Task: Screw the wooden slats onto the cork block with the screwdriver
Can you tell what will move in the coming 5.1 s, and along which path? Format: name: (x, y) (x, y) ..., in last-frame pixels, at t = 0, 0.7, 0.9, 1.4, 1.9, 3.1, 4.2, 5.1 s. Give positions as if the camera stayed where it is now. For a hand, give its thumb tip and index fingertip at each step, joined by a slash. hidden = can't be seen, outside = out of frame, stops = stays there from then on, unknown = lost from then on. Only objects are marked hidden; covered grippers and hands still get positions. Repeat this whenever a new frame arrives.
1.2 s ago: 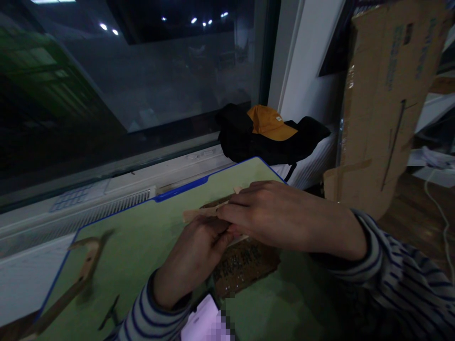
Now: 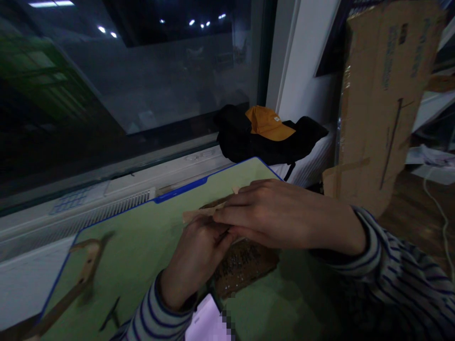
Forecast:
right hand: (235, 229)/(221, 223) (236, 225)/(234, 222) (234, 227)/(227, 223) (234, 227)/(234, 224) (234, 230)/(234, 229) (235, 226)/(234, 226) (236, 232)/(226, 228) (239, 231)/(232, 228)

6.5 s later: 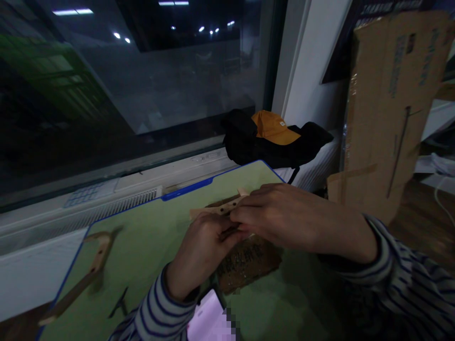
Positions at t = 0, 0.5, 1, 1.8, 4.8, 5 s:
left hand: (246, 231)/(247, 232) (247, 228)/(247, 237) (245, 229)/(247, 233) (247, 230)/(249, 231) (196, 245)/(206, 238) (218, 235)/(224, 229)
right hand: (243, 229)/(242, 228) (242, 226)/(233, 223) (240, 227)/(226, 216) (244, 230)/(233, 222) (253, 218)/(236, 218) (251, 220)/(242, 219)

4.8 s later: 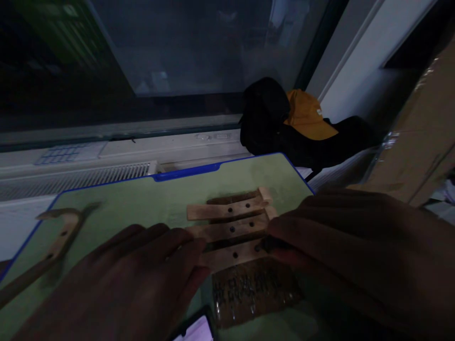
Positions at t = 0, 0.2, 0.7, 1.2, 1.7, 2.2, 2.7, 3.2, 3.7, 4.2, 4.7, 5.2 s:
small black screwdriver: (269, 244) (270, 241) (263, 247) (254, 254) (254, 259) (259, 254) (252, 259) (254, 255) hidden hidden hidden hidden
left hand: (192, 263)/(206, 254) (226, 254)/(235, 247) (275, 258)/(280, 250) (271, 254)/(269, 252) (275, 258)/(269, 253) (270, 257)/(269, 254) (274, 254)/(278, 254) (273, 257)/(275, 258) (271, 254)/(274, 254) (268, 252)/(284, 256) (253, 264)/(264, 249) (254, 253)/(254, 253)
right hand: (300, 255)/(271, 251) (288, 250)/(278, 251) (276, 253)/(271, 246) (281, 258)/(262, 257) (283, 264)/(254, 243) (283, 260)/(264, 253) (279, 261)/(250, 244) (277, 255)/(268, 258) (274, 267)/(244, 246) (268, 263)/(250, 255) (277, 255)/(263, 250) (274, 269)/(257, 263)

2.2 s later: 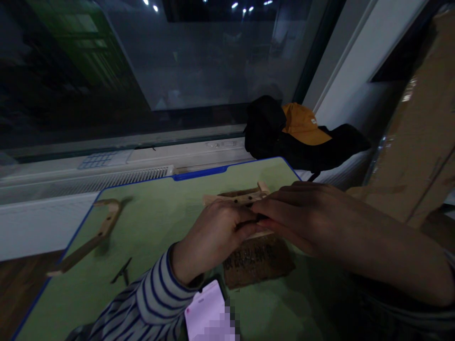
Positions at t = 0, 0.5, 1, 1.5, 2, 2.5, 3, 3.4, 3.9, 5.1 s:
left hand: (264, 227)/(265, 227) (267, 224)/(270, 226) (266, 226)/(268, 229) (265, 224)/(267, 226) (263, 223)/(274, 225) (253, 237)/(262, 226) (254, 230)/(254, 232) (252, 227)/(257, 230) (251, 228)/(255, 230) (253, 229)/(253, 235)
right hand: (271, 224)/(258, 218) (268, 224)/(248, 211) (267, 220)/(260, 222) (264, 225)/(244, 214) (260, 223)/(248, 220) (266, 218)/(257, 217) (264, 226)/(253, 225) (262, 231)/(246, 227) (265, 226)/(250, 222) (269, 231)/(250, 231)

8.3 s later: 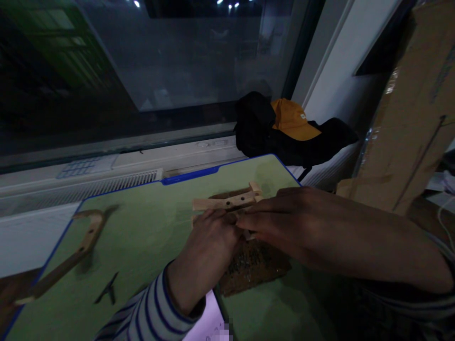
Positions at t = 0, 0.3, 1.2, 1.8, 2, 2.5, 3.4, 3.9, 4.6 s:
left hand: (245, 231)/(245, 235) (247, 231)/(248, 234) (249, 233)/(251, 231) (246, 235)/(250, 230) (247, 235)/(248, 231) (246, 233)/(249, 229) (248, 232)/(249, 230) (251, 232)/(253, 226) (244, 229)/(250, 231)
right hand: (259, 235)/(243, 237) (262, 234)/(238, 237) (260, 238)/(242, 242) (261, 234)/(253, 234) (262, 232)/(244, 231) (265, 235)/(243, 236) (266, 235)/(233, 228) (265, 230)/(236, 229) (265, 231)/(241, 223)

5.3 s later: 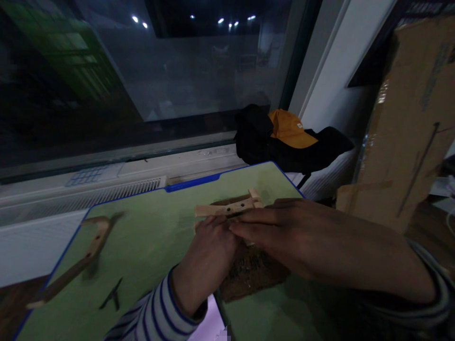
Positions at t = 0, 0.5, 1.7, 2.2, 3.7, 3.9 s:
left hand: (249, 238)/(252, 229) (248, 237)/(249, 238) (246, 240)/(251, 237) (246, 241)/(249, 236) (249, 239)/(250, 236) (248, 239)/(250, 232)
right hand: (261, 242)/(232, 239) (261, 238)/(238, 234) (260, 233)/(242, 227) (263, 232)/(246, 230) (266, 233)/(229, 225) (265, 238)/(231, 232)

